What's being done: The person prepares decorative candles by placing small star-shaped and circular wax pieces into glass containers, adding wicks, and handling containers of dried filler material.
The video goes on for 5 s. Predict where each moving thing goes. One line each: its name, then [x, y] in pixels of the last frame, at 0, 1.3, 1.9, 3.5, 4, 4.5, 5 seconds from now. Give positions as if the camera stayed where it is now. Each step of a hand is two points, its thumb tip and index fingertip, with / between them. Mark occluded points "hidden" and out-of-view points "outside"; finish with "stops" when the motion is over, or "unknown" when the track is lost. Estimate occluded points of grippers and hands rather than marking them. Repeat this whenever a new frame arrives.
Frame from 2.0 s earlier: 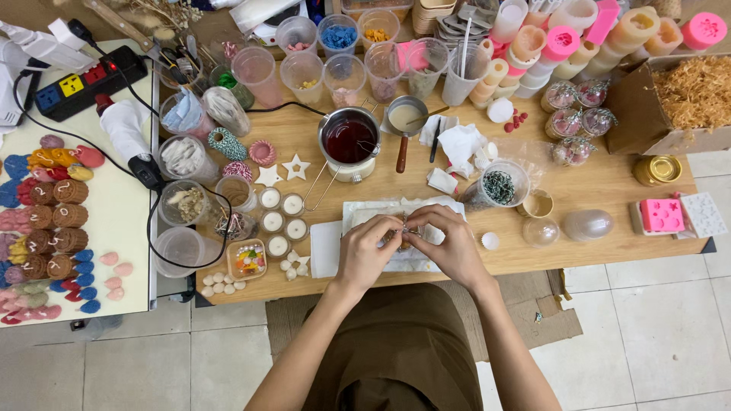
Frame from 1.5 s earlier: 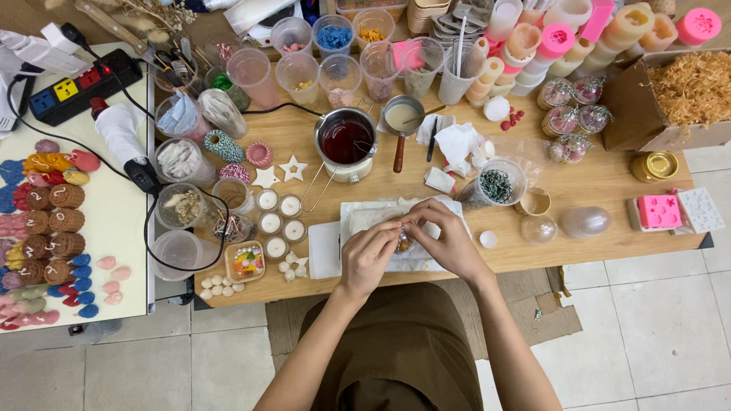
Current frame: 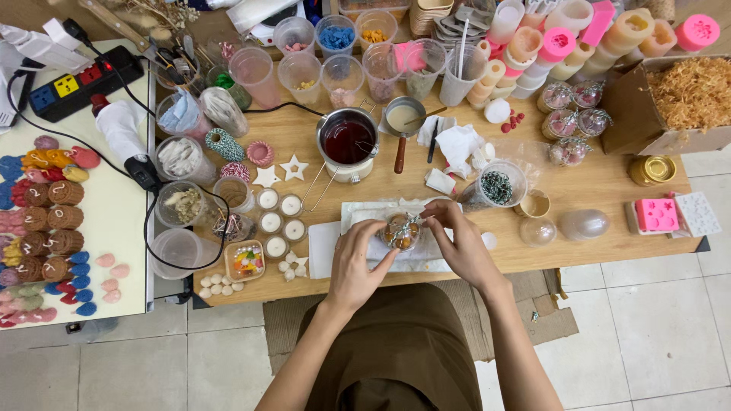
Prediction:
domed candle package tied with twine: [401, 232] [402, 228] [402, 228] [612, 160] [608, 146] [601, 145] [601, 145]
left hand: [394, 252]/[380, 223] [413, 267]/[404, 248] [376, 222]/[366, 201] unknown
right hand: [428, 222]/[430, 209] [429, 238]/[433, 217] [407, 255]/[434, 204] [595, 160]/[639, 147] [597, 153]/[642, 142] [616, 167]/[635, 156] [565, 172]/[580, 164]

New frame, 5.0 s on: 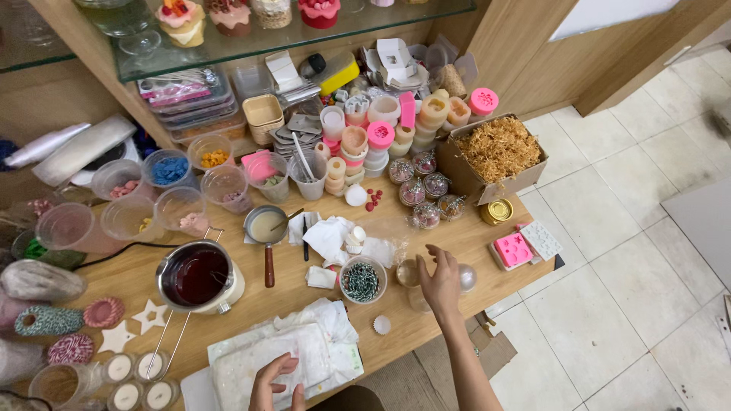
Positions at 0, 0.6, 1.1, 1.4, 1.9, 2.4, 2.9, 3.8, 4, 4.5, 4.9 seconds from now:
small tan paper cup: [408, 273] [408, 273] [408, 273] [408, 273] [413, 272] [414, 270] [405, 272] [280, 371] stops
clear plastic bag: [385, 243] [344, 239] [333, 248] [332, 238] stops
left hand: [298, 386]/[283, 358] [283, 410]/[268, 378] [278, 407]/[266, 374] [277, 404]/[265, 371] [278, 408]/[264, 379] outside/[251, 396] outside/[226, 401] [241, 405]/[221, 373] [248, 393]/[229, 360] [244, 374]/[230, 346] [245, 369]/[232, 337]
right hand: [417, 258]/[427, 247] [365, 233]/[362, 232] [350, 221]/[345, 222] [376, 228]/[368, 215] [415, 266]/[419, 259] [420, 264]/[421, 257] [407, 280]/[407, 269] [415, 255]/[421, 238] [410, 243]/[416, 241] [340, 201]/[359, 181] [358, 192]/[362, 180]

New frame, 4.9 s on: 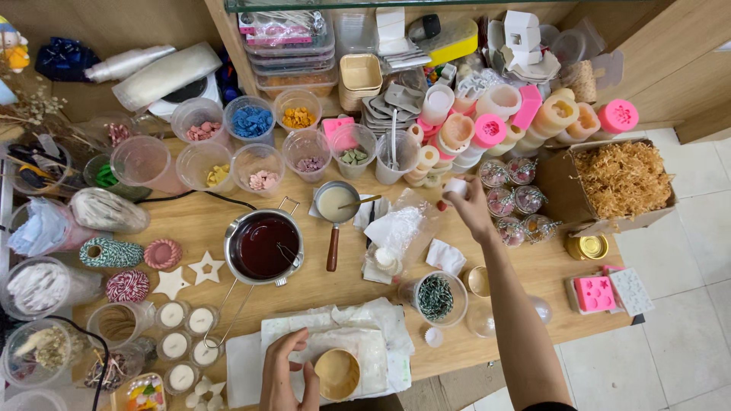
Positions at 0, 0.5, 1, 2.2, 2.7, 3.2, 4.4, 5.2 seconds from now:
small tan paper cup: [336, 373] [336, 373] [336, 380] [330, 403] hidden hidden hidden hidden
round white foam pad: [455, 188] [369, 395] [327, 407] outside hidden hidden hidden hidden
clump of tan shredded filler: hidden hidden hidden hidden hidden hidden [633, 176] [647, 166]
left hand: [306, 366]/[300, 330] outside/[282, 386] outside outside [371, 362]/[379, 349] unknown
right hand: [450, 194]/[457, 180] outside/[388, 374] outside/[335, 410] outside/[364, 404] [671, 290]/[689, 275] [624, 180]/[655, 149] [623, 179]/[632, 160] [668, 168]/[668, 154]

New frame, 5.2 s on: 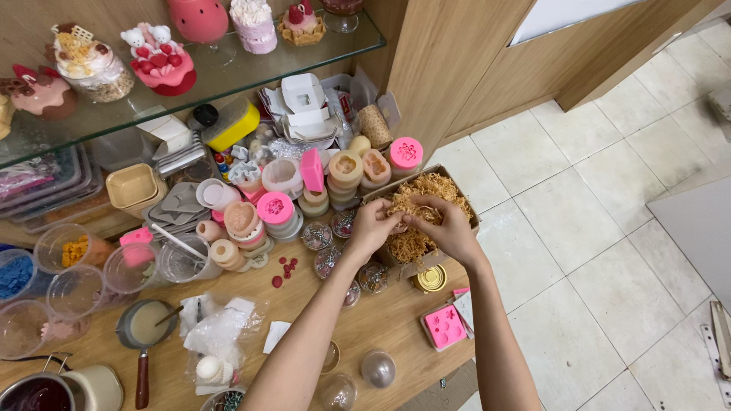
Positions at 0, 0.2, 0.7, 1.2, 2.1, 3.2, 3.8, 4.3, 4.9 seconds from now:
clump of tan shredded filler: [409, 210] [413, 214] [409, 209] [438, 201] [544, 146] [536, 180] [351, 260] outside outside
left hand: [402, 214]/[400, 209] [402, 215]/[400, 210] [412, 215]/[406, 207] [390, 217]/[396, 207] [376, 215]/[376, 200] [405, 226]/[407, 207] [329, 231]/[357, 219] [55, 397]/[76, 351] outside
right hand: [410, 217]/[414, 200] [423, 213]/[423, 207] [422, 200]/[421, 202] [477, 179]/[468, 191] [568, 113]/[559, 147] [574, 163]/[542, 181] [355, 231]/[335, 248] outside outside

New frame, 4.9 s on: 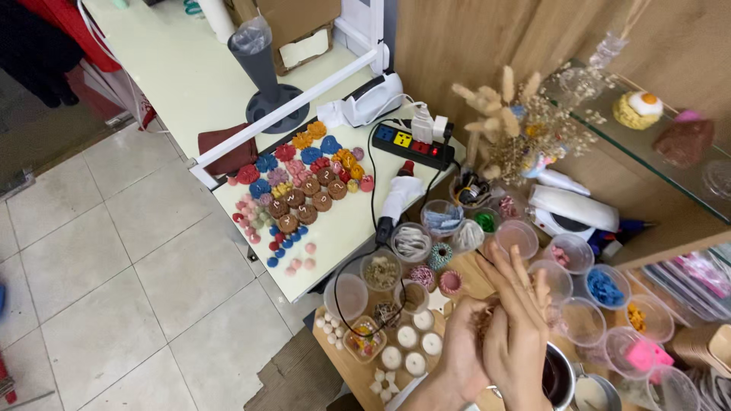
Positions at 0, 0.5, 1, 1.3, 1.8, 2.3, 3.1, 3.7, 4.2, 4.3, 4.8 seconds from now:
clump of tan shredded filler: [489, 320] hidden hidden hidden hidden hidden outside outside outside outside outside
left hand: [486, 292]/[518, 287] [475, 273]/[504, 258] outside outside outside outside outside outside outside outside outside
right hand: [508, 306]/[491, 260] [491, 278]/[515, 248] outside outside outside outside outside outside outside outside outside

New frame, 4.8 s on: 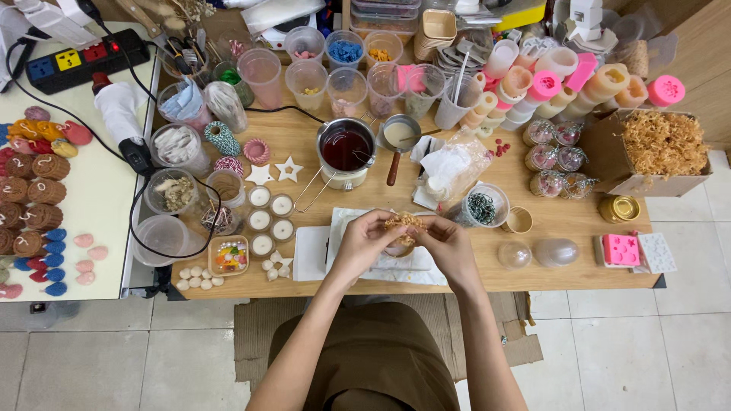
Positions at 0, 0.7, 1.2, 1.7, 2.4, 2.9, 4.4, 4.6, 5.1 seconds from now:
clump of tan shredded filler: [405, 224] [409, 226] [406, 230] [393, 240] [395, 236] stops
left hand: [403, 231]/[401, 224] [408, 230]/[404, 221] [404, 228]/[402, 222] [376, 248]/[370, 235] [396, 277]/[391, 248] [392, 268]/[391, 244] [385, 259]/[388, 247] [386, 260]/[389, 246] [397, 249]/[392, 241]
right hand: [414, 230]/[410, 223] [418, 230]/[416, 220] [419, 233]/[416, 223] [405, 245]/[408, 232] [405, 245]/[401, 229] [411, 244]/[409, 222] [404, 244]/[406, 235] [401, 250]/[407, 240] [402, 244]/[405, 238]

